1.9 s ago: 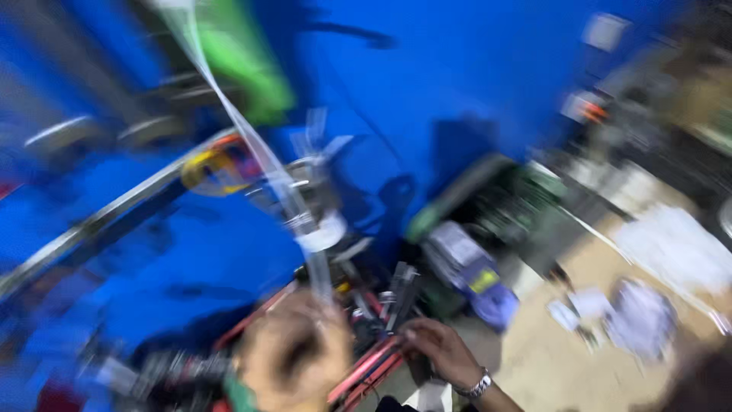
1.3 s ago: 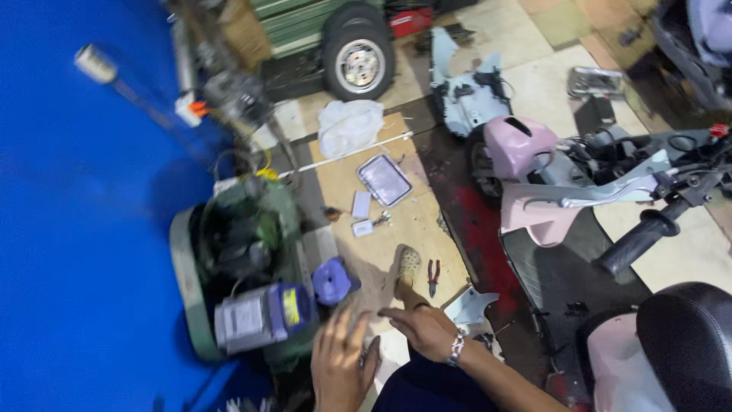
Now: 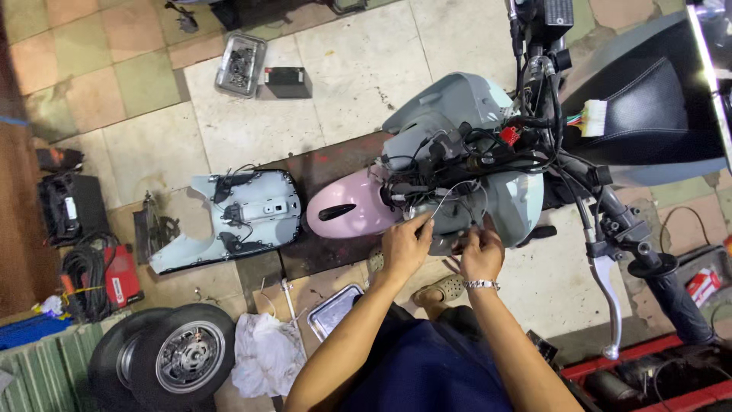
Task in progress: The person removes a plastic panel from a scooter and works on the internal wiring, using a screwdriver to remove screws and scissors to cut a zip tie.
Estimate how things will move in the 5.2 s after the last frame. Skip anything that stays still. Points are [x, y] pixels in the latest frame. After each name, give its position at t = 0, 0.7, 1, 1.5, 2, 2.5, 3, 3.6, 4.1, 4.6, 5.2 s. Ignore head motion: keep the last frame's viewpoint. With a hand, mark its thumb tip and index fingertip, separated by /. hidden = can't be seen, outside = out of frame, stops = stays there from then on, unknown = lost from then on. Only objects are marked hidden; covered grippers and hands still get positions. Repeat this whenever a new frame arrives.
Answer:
white plastic zip tie: [460, 184] [461, 178] [460, 182] hidden hidden hidden hidden [449, 192] [440, 207] stops
left hand: [433, 221]/[432, 212] [426, 209]/[421, 204] [443, 187]/[440, 171] [451, 178]/[448, 176] [450, 183]/[449, 177] [450, 177]/[446, 175] [444, 192]/[444, 188] [440, 207]/[436, 203] [418, 192]/[420, 194] [422, 194]/[423, 195] [447, 227]/[445, 227]
right hand: [474, 229]/[483, 216] [469, 217]/[477, 206] [470, 210]/[472, 213] [476, 180]/[477, 177] [473, 194]/[477, 186] [475, 188]/[472, 183] [470, 193]/[473, 189] [456, 213]/[457, 211] [452, 221]/[449, 218] [452, 222]/[449, 219] [451, 232]/[454, 233]

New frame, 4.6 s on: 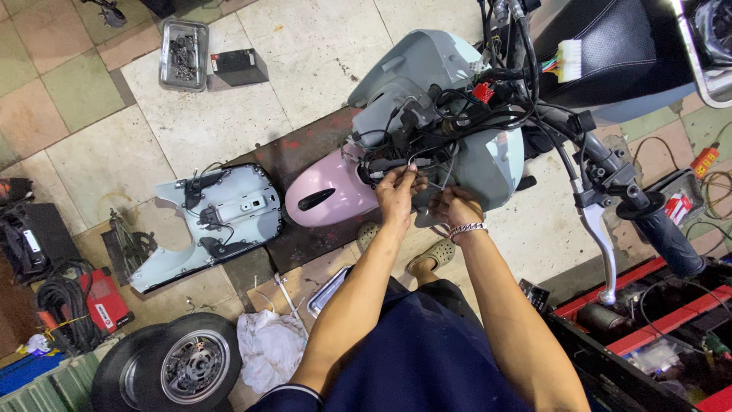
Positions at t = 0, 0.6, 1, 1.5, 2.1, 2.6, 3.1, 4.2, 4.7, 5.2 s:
white plastic zip tie: [432, 181] [436, 179] [433, 185] [428, 171] [441, 165] hidden hidden hidden hidden hidden
scissors with yellow and orange handles: hidden hidden hidden hidden hidden hidden hidden outside outside [671, 365]
left hand: [412, 168]/[413, 168] [442, 197]/[440, 197] [438, 171]/[434, 178] [434, 165]/[433, 176] [448, 171]/[439, 180] [436, 173]/[429, 177] [432, 241]/[437, 235] outside outside [679, 357]/[684, 347]
right hand: [445, 190]/[442, 188] [447, 202]/[450, 202] [424, 225]/[428, 228] [430, 209]/[429, 215] [457, 145]/[443, 153] [456, 158]/[439, 168] [423, 210]/[427, 213] outside outside [614, 351]/[608, 330]

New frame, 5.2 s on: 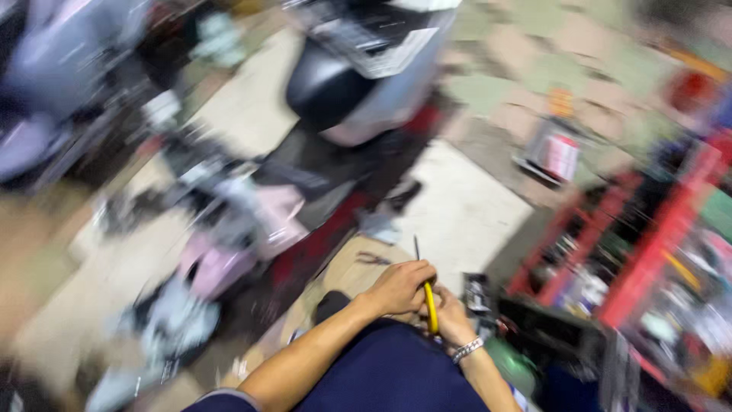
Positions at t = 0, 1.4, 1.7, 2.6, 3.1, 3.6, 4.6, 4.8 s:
scissors with yellow and orange handles: [429, 298] [272, 250] [276, 247] [289, 229] [297, 264] [376, 364] outside outside
left hand: [426, 288]/[429, 278] [238, 233]/[242, 229] [241, 232]/[244, 230] [239, 236]/[241, 233] [258, 284]/[261, 270] [347, 353]/[357, 339] outside outside
right hand: [417, 306]/[423, 290] [263, 250]/[281, 257] [270, 249]/[287, 255] [287, 236]/[304, 235] [285, 266]/[307, 270] [376, 360]/[379, 359] outside outside

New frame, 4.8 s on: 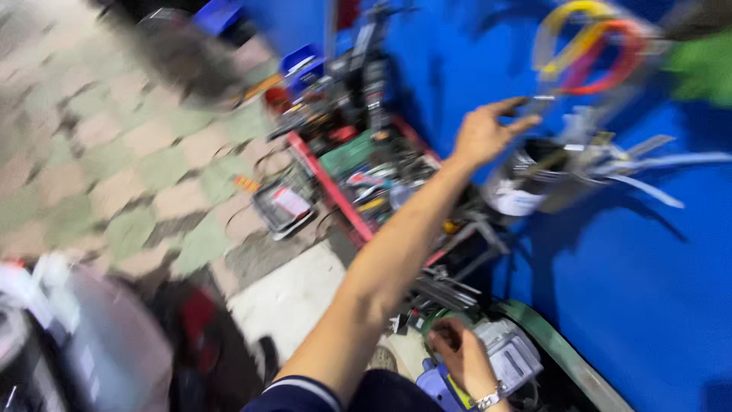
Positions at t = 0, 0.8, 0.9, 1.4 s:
left hand: [536, 118]/[519, 98] outside outside outside
right hand: [432, 336]/[434, 331] outside outside outside

